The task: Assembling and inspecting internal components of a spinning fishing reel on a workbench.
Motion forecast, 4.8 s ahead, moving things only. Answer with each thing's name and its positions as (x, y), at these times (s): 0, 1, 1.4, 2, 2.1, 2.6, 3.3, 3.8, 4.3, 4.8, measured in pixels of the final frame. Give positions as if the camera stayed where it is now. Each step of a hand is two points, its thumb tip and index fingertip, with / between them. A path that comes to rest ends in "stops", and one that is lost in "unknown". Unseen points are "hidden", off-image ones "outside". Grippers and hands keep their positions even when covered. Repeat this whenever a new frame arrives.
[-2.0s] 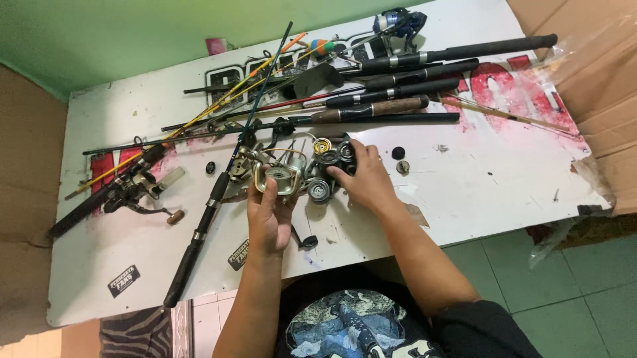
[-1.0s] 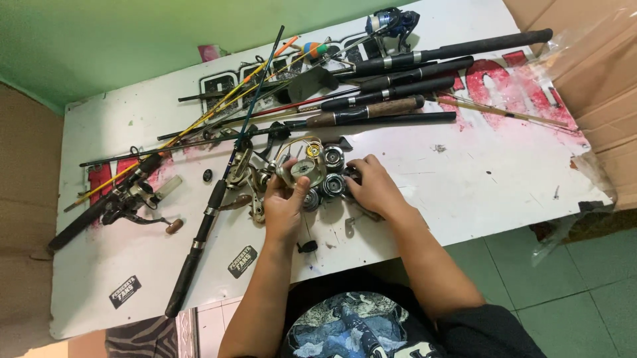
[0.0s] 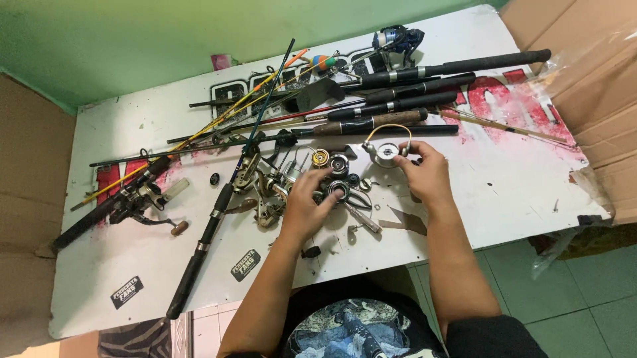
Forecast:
dark reel spool with silver rim: (338, 190) (312, 177) (304, 178) (303, 194) (307, 195) (302, 190) (308, 203) (309, 198) stops
small dark piece of sandpaper: hidden (354, 183) (350, 175) (331, 200) (337, 201) (337, 201) (333, 201) (339, 194) (334, 201) (334, 201)
left hand: (339, 192)/(331, 169) (309, 188)/(296, 164) (298, 182)/(291, 163) (301, 182)/(307, 168) (306, 188)/(311, 171) (314, 190)/(305, 169) (332, 209)/(319, 189) (330, 206)/(315, 179) (324, 205)/(310, 177) (331, 201)/(317, 177)
right hand: (397, 160)/(400, 147) (338, 195)/(337, 169) (341, 185)/(343, 154) (323, 204)/(321, 192) (329, 197)/(326, 185) (324, 198)/(323, 192) (321, 200)/(314, 195) (327, 194)/(323, 187) (327, 207)/(320, 193) (320, 199)/(317, 190)

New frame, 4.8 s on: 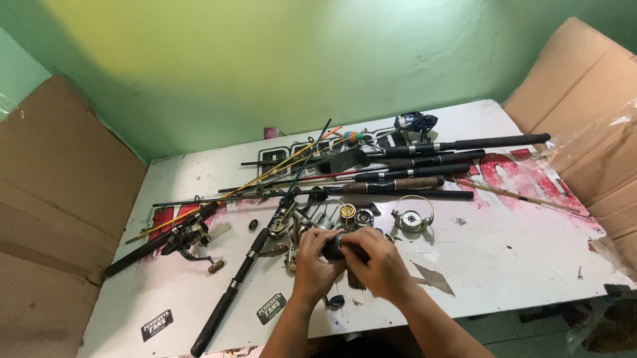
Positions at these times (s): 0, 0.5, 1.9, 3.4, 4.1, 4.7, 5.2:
dark reel spool with silver rim: (333, 249) (331, 234) (329, 234) (328, 252) (323, 234) (342, 264) (344, 260)
small dark piece of sandpaper: (357, 255) (364, 265) (359, 255) (362, 239) (357, 259) (372, 276) (368, 277)
left hand: (354, 257)/(342, 234) (327, 243)/(318, 222) (329, 249)/(319, 226) (322, 260)/(326, 239) (326, 251)/(312, 230) (332, 264)/(340, 243) (343, 261)/(338, 239)
right hand: (344, 252)/(343, 243) (364, 248)/(355, 240) (352, 260)/(342, 257) (353, 238)/(353, 235) (340, 261)/(340, 260) (349, 251)/(347, 256) (350, 245)/(348, 247)

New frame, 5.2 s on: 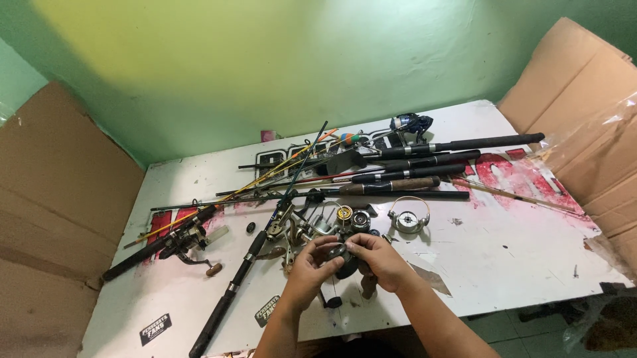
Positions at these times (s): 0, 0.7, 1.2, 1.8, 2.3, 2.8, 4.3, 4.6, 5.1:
dark reel spool with silver rim: (343, 261) (337, 246) (335, 247) (338, 251) (332, 256) (328, 250) (332, 252) (325, 245) (329, 254)
small dark piece of sandpaper: (367, 277) (360, 277) (359, 270) (360, 249) (358, 252) (356, 255) (362, 241) (354, 257) (353, 249)
left hand: (342, 262)/(337, 240) (338, 250)/(330, 233) (332, 254)/(329, 237) (339, 266)/(332, 244) (346, 266)/(338, 247) (341, 261)/(331, 238) (341, 269)/(334, 242) (328, 260)/(321, 232) (345, 267)/(334, 240)
right hand: (350, 246)/(347, 248) (348, 240)/(342, 240) (355, 241)/(349, 230) (352, 249)/(342, 235) (350, 257)/(341, 247) (345, 258)/(344, 249) (349, 242)/(346, 232) (344, 264)/(343, 254) (340, 250)/(338, 242)

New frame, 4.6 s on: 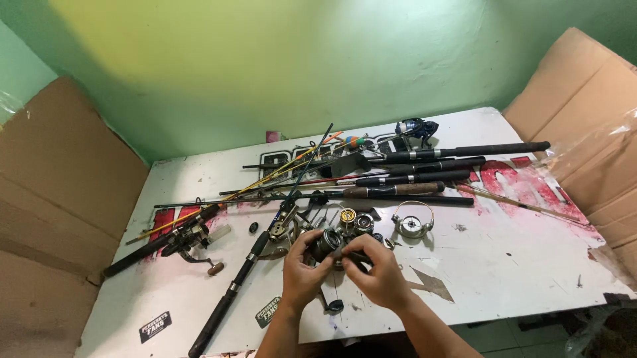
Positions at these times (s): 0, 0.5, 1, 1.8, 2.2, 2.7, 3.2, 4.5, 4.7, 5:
dark reel spool with silver rim: (327, 246) (332, 254) (335, 257) (329, 251) (333, 249) (332, 257) stops
left hand: (330, 260)/(324, 233) (347, 268)/(337, 241) (347, 271)/(339, 243) (347, 263)/(333, 236) (344, 265)/(329, 237) (347, 271)/(339, 245) (345, 264)/(333, 241) (344, 273)/(336, 247) stops
right hand: (346, 264)/(346, 254) (343, 251)/(341, 243) (343, 246)/(341, 237) (341, 257)/(340, 247) (357, 254)/(354, 246) (346, 262)/(343, 252) (346, 262)/(343, 250) (352, 247)/(348, 239) (352, 249)/(348, 240) (349, 251)/(346, 244)

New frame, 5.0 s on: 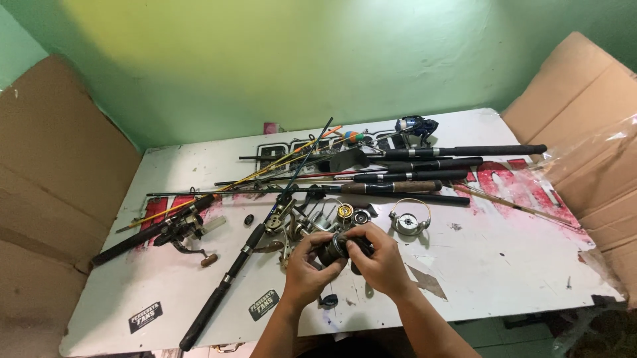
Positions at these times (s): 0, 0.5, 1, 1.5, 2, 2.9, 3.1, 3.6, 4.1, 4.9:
dark reel spool with silver rim: (333, 250) (339, 250) (342, 244) (335, 240) (340, 240) (338, 236) (340, 231) (346, 233) (337, 226) (340, 229)
small dark piece of sandpaper: (360, 249) (365, 252) (365, 253) (362, 247) (364, 245) (362, 232) (368, 234) (370, 242) (364, 237) (368, 234)
left hand: (343, 264)/(332, 238) (345, 268)/(335, 241) (345, 259)/(334, 237) (334, 247)/(317, 231) (335, 244)/(334, 222) (333, 240)/(329, 218) (335, 236)/(333, 217) (341, 239)/(336, 220) (336, 235)/(327, 215) (342, 244)/(330, 225)
right hand: (349, 247)/(346, 239) (358, 243)/(355, 234) (360, 241)/(357, 233) (356, 250)/(355, 238) (357, 250)/(355, 233) (355, 240)/(352, 221) (359, 241)/(358, 222) (366, 244)/(360, 228) (354, 240)/(350, 228) (358, 238)/(364, 225)

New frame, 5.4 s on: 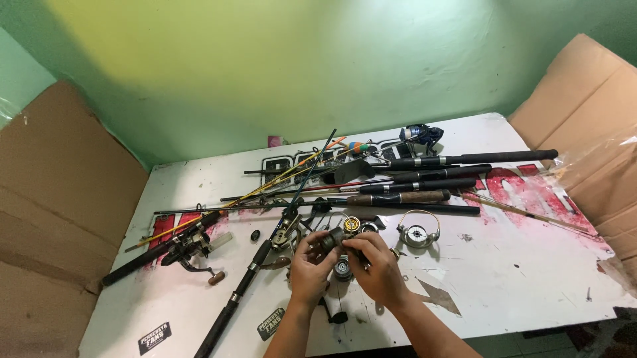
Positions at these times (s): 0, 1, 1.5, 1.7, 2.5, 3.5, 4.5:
dark reel spool with silver rim: (332, 241) (347, 259) (343, 260) (340, 259) (332, 247) stops
small dark piece of sandpaper: (357, 255) (355, 241) (361, 249) (358, 257) (355, 257) (360, 251) (358, 250)
left hand: (336, 253)/(326, 234) (332, 253)/(343, 245) (338, 259)/(338, 241) (332, 258)/(333, 241) (333, 258)/(326, 240) (328, 251)/(323, 237) (324, 251)/(322, 236)
right hand: (348, 256)/(346, 243) (359, 247)/(353, 238) (355, 253)/(350, 245) (348, 262)/(344, 252) (347, 260)/(343, 248) (353, 258)/(350, 245) (353, 254)/(348, 243)

